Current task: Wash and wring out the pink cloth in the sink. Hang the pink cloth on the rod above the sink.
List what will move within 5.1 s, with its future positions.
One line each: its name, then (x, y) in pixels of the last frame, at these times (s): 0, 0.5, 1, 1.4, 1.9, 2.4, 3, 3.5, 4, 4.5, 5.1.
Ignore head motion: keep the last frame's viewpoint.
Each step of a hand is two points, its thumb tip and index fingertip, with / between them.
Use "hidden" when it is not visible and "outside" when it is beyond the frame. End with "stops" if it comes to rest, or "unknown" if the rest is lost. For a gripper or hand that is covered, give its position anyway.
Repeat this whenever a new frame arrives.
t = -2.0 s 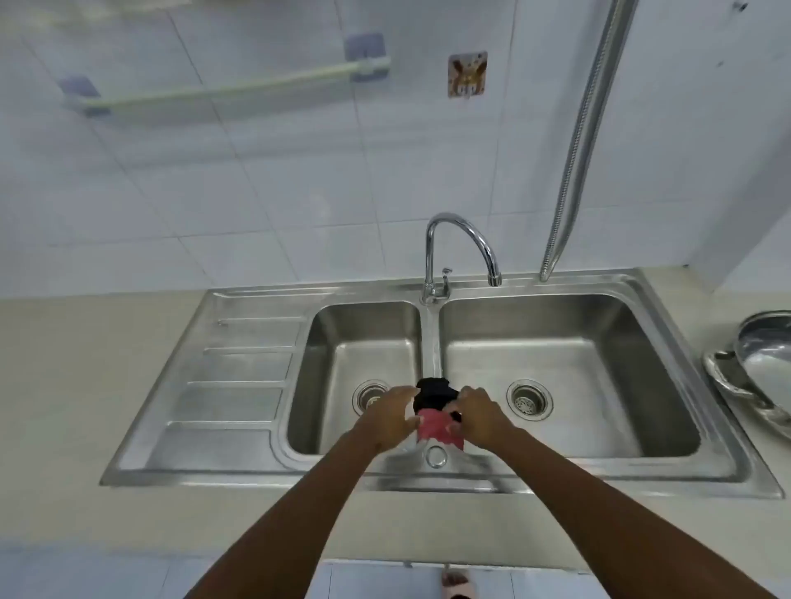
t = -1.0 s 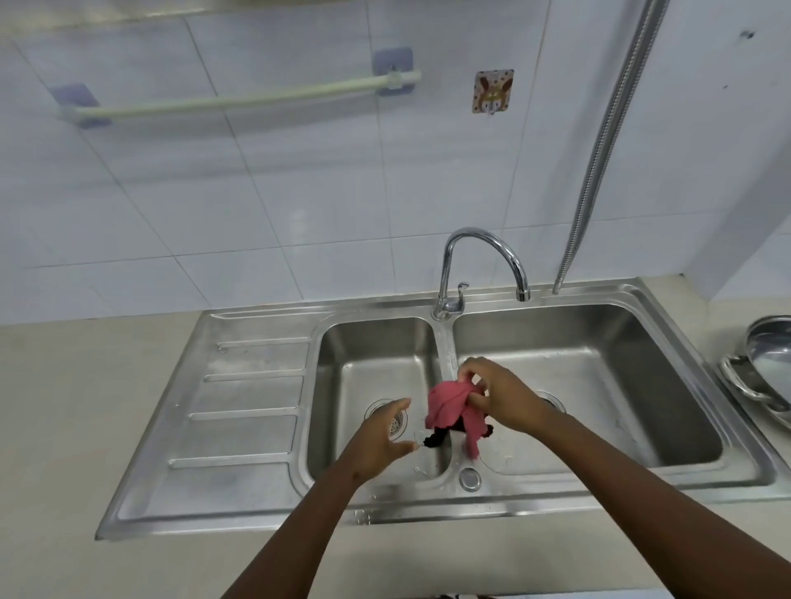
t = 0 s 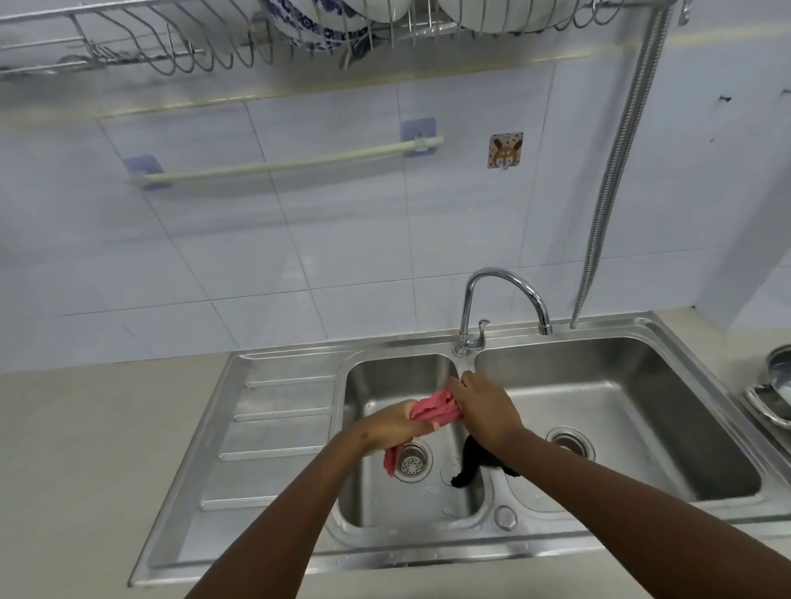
pink cloth: (431, 410) (428, 403) (420, 405) (421, 400) (414, 389) (418, 387) (410, 395) (426, 406) (435, 413) (422, 399) (391, 377)
left hand: (438, 425)/(436, 416) (410, 403)/(404, 400) (421, 408)/(402, 418) (403, 401)/(397, 396) (423, 393)/(408, 406) (398, 386)/(396, 380) (403, 403)/(391, 391) (413, 408)/(401, 419) (369, 391)/(365, 389) (340, 358)/(351, 362) (294, 345)/(302, 356)
right hand: (463, 406)/(456, 395) (450, 427)/(448, 425) (439, 414)/(437, 404) (438, 416)/(448, 414) (444, 387)/(430, 381) (430, 400)/(443, 401) (418, 391)/(421, 399) (450, 361)/(440, 374) (454, 368)/(456, 370) (471, 367)/(482, 372) (457, 321)/(450, 330)

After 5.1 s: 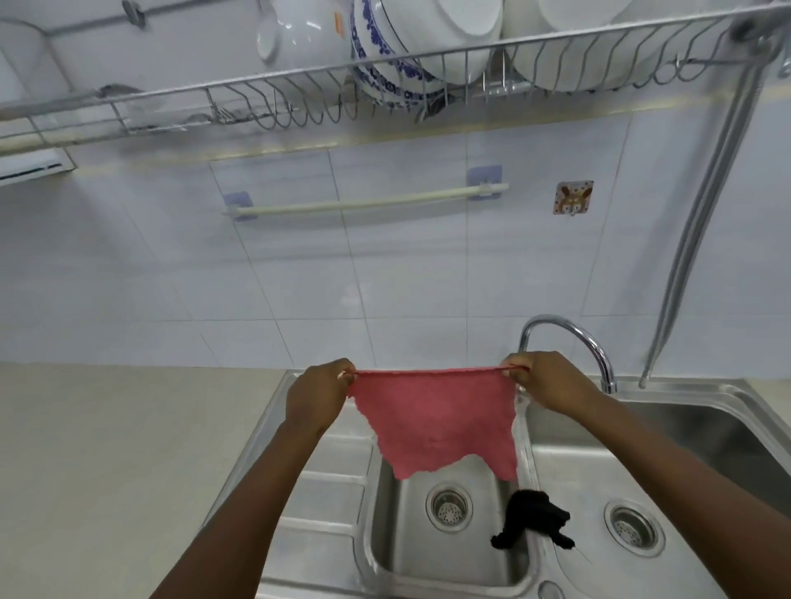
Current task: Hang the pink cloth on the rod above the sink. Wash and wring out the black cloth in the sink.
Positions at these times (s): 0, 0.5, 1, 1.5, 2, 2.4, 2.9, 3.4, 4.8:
pink cloth: (438, 419) (382, 253) (385, 241) (364, 246) (331, 240) (325, 238) stops
black cloth: (533, 516) hidden hidden hidden hidden hidden hidden hidden (518, 509)
left hand: (347, 374)/(353, 385) (288, 204)/(293, 193) (306, 204)/(312, 205) (267, 225)/(291, 221) (229, 215)/(258, 205) (223, 227)/(244, 210) (224, 229)/(243, 205) (309, 249)/(315, 224) (486, 490)/(485, 468)
right hand: (511, 369)/(502, 378) (439, 183)/(428, 174) (422, 192)/(419, 199) (400, 196)/(408, 208) (372, 200)/(371, 200) (372, 204)/(375, 211) (371, 217)/(364, 206) (392, 240)/(388, 205) (525, 513)/(530, 500)

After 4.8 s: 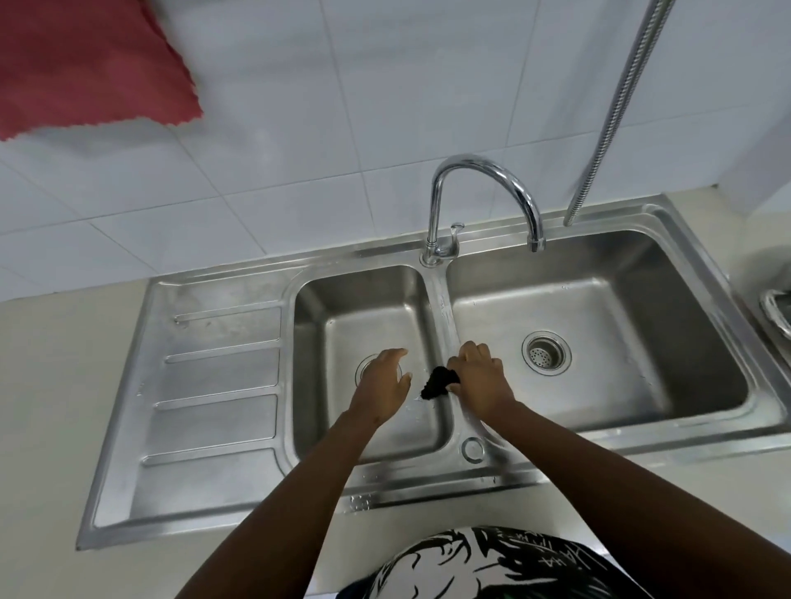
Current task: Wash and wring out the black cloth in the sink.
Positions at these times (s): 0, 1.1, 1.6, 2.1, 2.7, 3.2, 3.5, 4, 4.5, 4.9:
black cloth: (441, 382) (423, 352) (392, 349) (364, 328) (360, 322) (358, 308) (342, 301) (351, 309) (345, 311) (359, 315)
left hand: (407, 374)/(404, 350) (418, 370)/(424, 368) (391, 365)/(375, 370) (347, 337)/(339, 334) (354, 342)/(341, 341) (348, 320)/(336, 334) (338, 310)/(331, 329) (336, 311)/(327, 299) (329, 314)/(322, 309) (328, 309)/(339, 293)
right hand: (448, 385)/(453, 370) (451, 365)/(425, 332) (432, 344)/(428, 334) (388, 351)/(389, 334) (388, 332)/(393, 319) (375, 335)/(378, 305) (377, 309)/(375, 289) (363, 331)/(373, 335) (336, 353)/(347, 341) (367, 319)/(378, 312)

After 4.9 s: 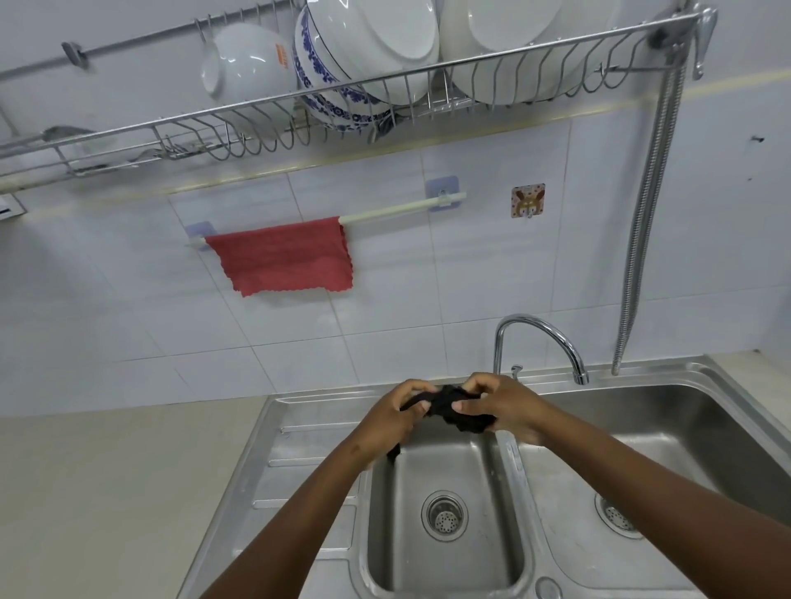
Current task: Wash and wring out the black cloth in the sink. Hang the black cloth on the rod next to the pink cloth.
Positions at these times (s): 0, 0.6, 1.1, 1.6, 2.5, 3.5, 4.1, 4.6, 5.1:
black cloth: (450, 405) (459, 426) (457, 437) (454, 428) (421, 355) (372, 248) stops
left hand: (429, 399)/(437, 389) (427, 420)/(440, 410) (411, 399)/(414, 400) (362, 398)/(382, 397) (321, 314)/(331, 319) (307, 214)/(304, 210) (314, 212)/(311, 221) (299, 221)/(304, 225) (292, 241)/(304, 235)
right hand: (455, 408)/(462, 404) (482, 388)/(484, 392) (507, 407)/(510, 407) (536, 384)/(526, 389) (497, 288)/(479, 283) (416, 199)/(420, 198) (415, 200)/(419, 201) (411, 203)/(419, 205) (411, 199)/(426, 207)

